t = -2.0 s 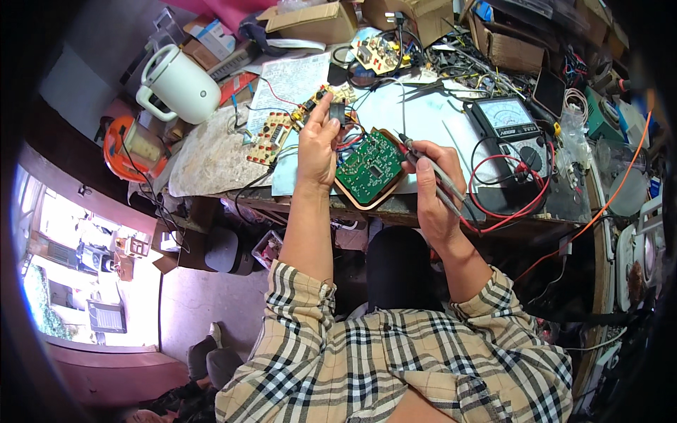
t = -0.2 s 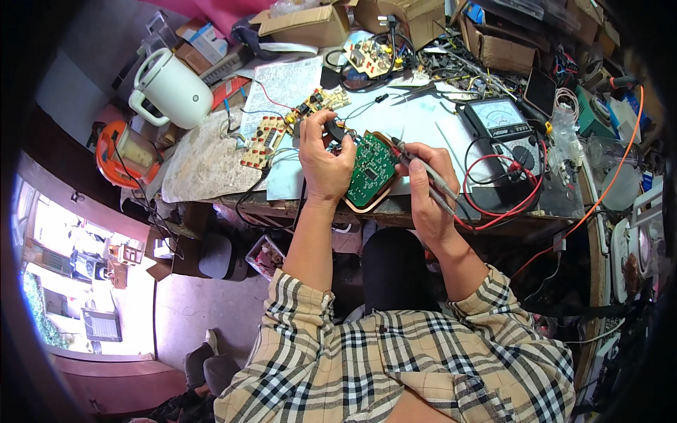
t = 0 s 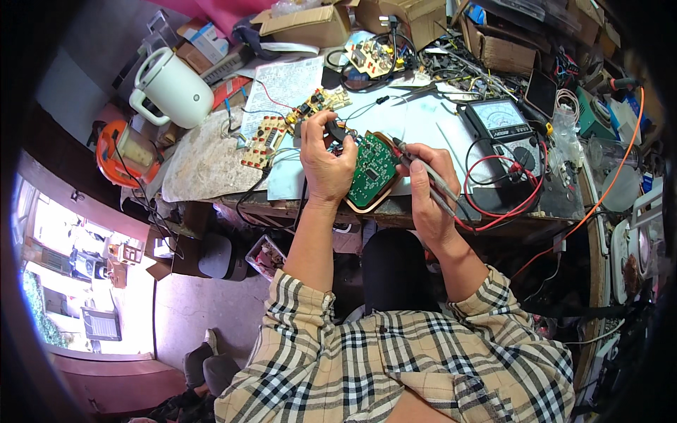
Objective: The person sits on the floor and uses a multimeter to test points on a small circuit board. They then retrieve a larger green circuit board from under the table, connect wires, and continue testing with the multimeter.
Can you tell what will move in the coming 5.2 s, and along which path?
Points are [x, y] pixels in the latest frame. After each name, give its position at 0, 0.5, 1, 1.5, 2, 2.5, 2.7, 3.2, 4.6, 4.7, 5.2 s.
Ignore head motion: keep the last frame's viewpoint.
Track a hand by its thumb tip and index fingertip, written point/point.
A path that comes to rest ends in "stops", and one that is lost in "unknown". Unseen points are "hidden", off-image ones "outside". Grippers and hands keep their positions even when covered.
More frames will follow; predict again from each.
pair of multimeter test probes: [428, 178] [460, 138] [419, 118] [455, 127] stops
small black module with thin wires: [334, 130] [326, 131] [332, 129] [328, 129] [354, 113] [335, 124] [335, 122] [340, 117] stops
left hand: [348, 139]/[334, 119] [343, 132]/[321, 119] [348, 134]/[324, 119] [341, 133]/[319, 117] [345, 118]/[341, 106] [342, 122]/[340, 117] [341, 123]/[337, 119] [338, 122]/[333, 120] [344, 121]/[338, 117] [343, 120]/[337, 117] [333, 117]/[332, 116]
right hand: [417, 161]/[409, 149] [448, 122]/[439, 115] [450, 90]/[420, 95] [371, 94]/[368, 101] [357, 109]/[354, 103] [353, 117]/[350, 112] [351, 119]/[349, 113] [351, 118]/[349, 112] stops

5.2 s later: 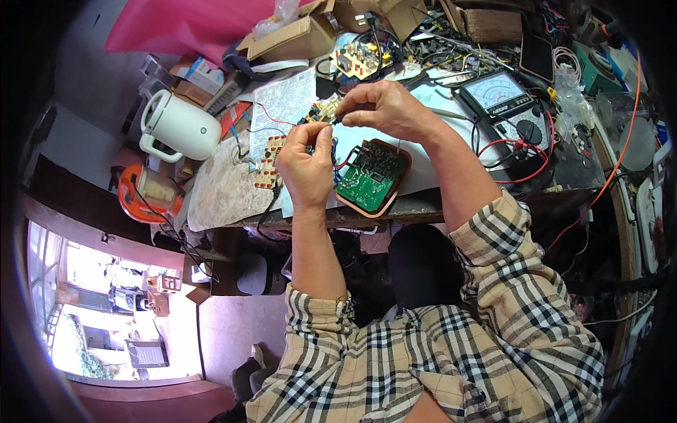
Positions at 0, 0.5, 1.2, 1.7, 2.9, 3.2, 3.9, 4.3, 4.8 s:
small black module with thin wires: [332, 124] [335, 124] [335, 123] [336, 125] [329, 153] [327, 138] [316, 126] stops
left hand: [327, 129]/[326, 128] [330, 128]/[328, 130] [329, 125]/[331, 131] [329, 128]/[331, 132] [317, 125]/[321, 123] [283, 137]/[290, 128] [311, 129]/[310, 130] [297, 124]/[302, 131] [300, 122]/[305, 128]
right hand: [345, 122]/[343, 116] [344, 126]/[342, 121] [341, 120]/[341, 120] [342, 124]/[342, 126] [346, 116]/[348, 121] [356, 100]/[358, 104] [357, 109]/[361, 113] [352, 114]/[355, 110] [336, 134]/[339, 129]

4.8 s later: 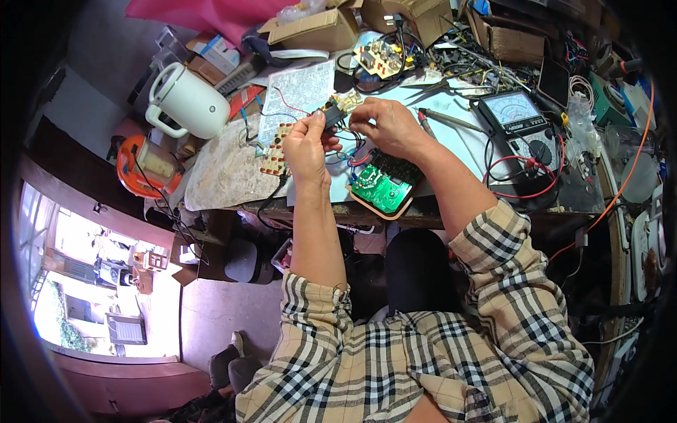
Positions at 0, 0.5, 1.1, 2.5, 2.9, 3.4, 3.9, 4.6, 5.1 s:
green circuit board in tan control panel housing: [385, 183] [385, 183] [385, 183] [365, 191] [364, 194] [346, 192] [294, 138] [237, 135] [277, 162]
small black module with thin wires: [332, 115] [343, 112] [371, 86] [363, 112] [363, 112] [363, 112] hidden hidden hidden
black power cord with plug: hidden [322, 181] [336, 175] [310, 134] [287, 275] [347, 263] [293, 200] [304, 216] [314, 211]
left hand: [319, 111]/[323, 118] [304, 118]/[311, 119] [268, 194]/[258, 190] [311, 159]/[315, 140] [198, 241]/[191, 224] [317, 269]/[313, 268] [310, 241]/[284, 223] [325, 231]/[312, 227] [320, 219]/[313, 209]
right hand: [353, 129]/[357, 124] [363, 123]/[366, 119] [389, 102]/[393, 102] [395, 214]/[353, 156] [389, 212]/[350, 158] [379, 201]/[356, 164] [328, 146]/[327, 104] [259, 111]/[266, 109] [308, 123]/[308, 132]

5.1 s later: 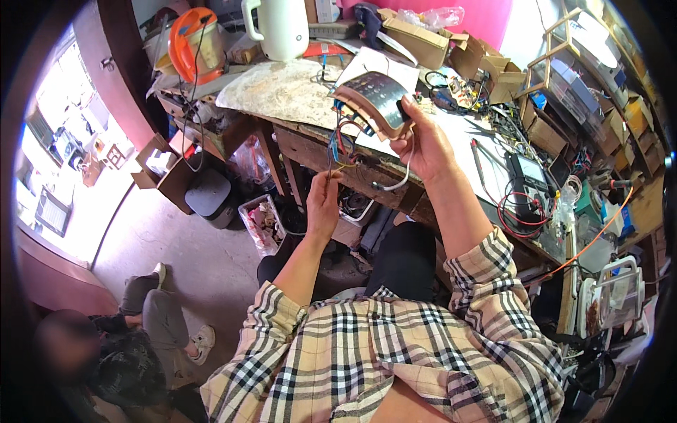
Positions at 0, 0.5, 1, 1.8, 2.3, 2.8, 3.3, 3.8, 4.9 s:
green circuit board in tan control panel housing: [374, 104] [382, 134] [374, 205] [379, 158] [382, 254] [367, 223] [353, 204] stops
black power cord with plug: [328, 176] [377, 213] [337, 174] [375, 206] [362, 227] [352, 226] [339, 204] [358, 211] [342, 210]
left hand: [339, 182]/[335, 171] [376, 225]/[380, 217] [355, 178]/[336, 175] [354, 252]/[352, 252] [348, 234]/[340, 224] [323, 215]/[317, 210] [324, 243]/[321, 230] [338, 266]/[339, 267] [339, 232]/[327, 235]
right hand: [408, 96]/[397, 103] [408, 121]/[395, 129] [396, 172]/[384, 181] [411, 157]/[392, 156] [402, 223]/[378, 229] [367, 228]/[378, 223] [361, 210]/[365, 202] [377, 189]/[363, 197] [358, 203]/[353, 204]

